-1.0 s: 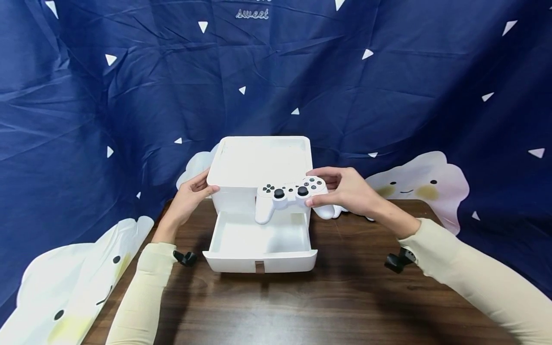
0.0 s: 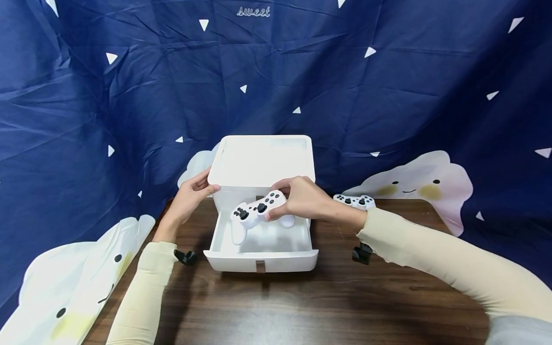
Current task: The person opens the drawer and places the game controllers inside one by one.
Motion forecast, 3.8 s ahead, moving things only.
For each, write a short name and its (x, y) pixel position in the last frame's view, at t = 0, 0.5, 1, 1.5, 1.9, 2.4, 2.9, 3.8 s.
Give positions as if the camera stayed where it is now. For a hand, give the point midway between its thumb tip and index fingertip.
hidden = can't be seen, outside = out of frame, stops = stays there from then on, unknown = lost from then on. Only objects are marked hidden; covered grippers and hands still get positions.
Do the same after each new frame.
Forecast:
white game controller: (260, 211) (253, 217) (251, 224) (254, 231) (253, 233) (248, 233) (248, 233) (252, 231)
right hand: (274, 205) (264, 211) (265, 223) (270, 227) (271, 233) (270, 237) (273, 231) (287, 229)

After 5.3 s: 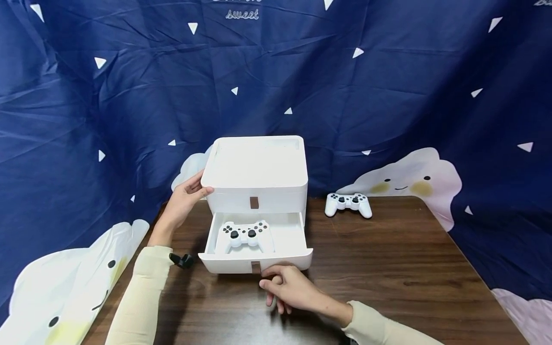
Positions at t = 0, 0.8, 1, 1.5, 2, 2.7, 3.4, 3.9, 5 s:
white drawer with brown tab: (255, 265) (255, 264) (256, 264) (255, 261) (256, 246) (256, 224) stops
right hand: (265, 280) (258, 277) (259, 278) (259, 274) (260, 259) (262, 233) (260, 230) (269, 247) (262, 243)

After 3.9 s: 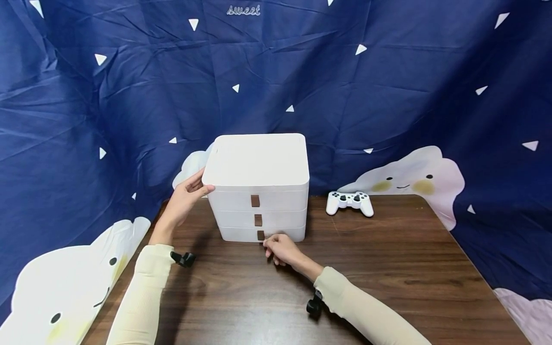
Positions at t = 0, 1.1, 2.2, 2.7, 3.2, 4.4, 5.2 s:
white drawer with brown tab: (260, 234) (260, 233) (258, 257) (258, 269) (257, 276) stops
right hand: (270, 245) (263, 241) (264, 266) (263, 280) (263, 288) (317, 252) (370, 197)

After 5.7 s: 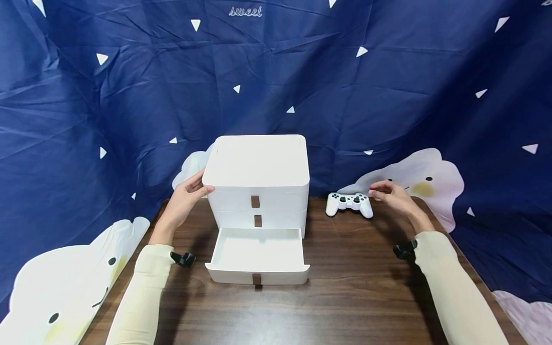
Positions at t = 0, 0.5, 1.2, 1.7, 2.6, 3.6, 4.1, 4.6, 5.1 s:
white game controller: (349, 202) (349, 202) (349, 202) (346, 206) (347, 208) (355, 204) (357, 197) (355, 192) (353, 189)
right hand: (375, 189) (373, 192) (366, 199) (363, 209) (363, 209) (371, 203) (375, 196) (375, 191) (374, 187)

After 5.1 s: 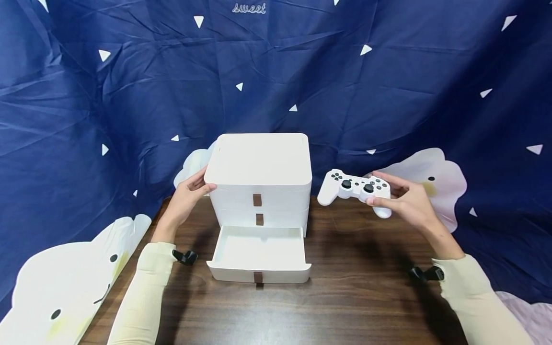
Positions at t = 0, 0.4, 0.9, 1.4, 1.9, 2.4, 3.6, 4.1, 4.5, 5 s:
white game controller: (356, 188) (348, 190) (322, 196) (298, 199) (279, 208) (263, 217) (246, 233) (245, 240) (243, 244) (244, 246)
right hand: (377, 186) (368, 188) (341, 192) (317, 196) (298, 203) (281, 212) (259, 228) (256, 238) (255, 242) (262, 247)

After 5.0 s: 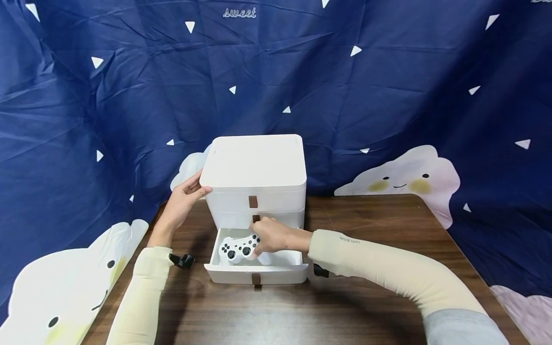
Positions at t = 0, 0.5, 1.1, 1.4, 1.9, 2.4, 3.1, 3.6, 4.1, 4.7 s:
right hand: (259, 248) (261, 247) (266, 249) (266, 246) (266, 248) (273, 266) (268, 291) (261, 291) (256, 290) (260, 278)

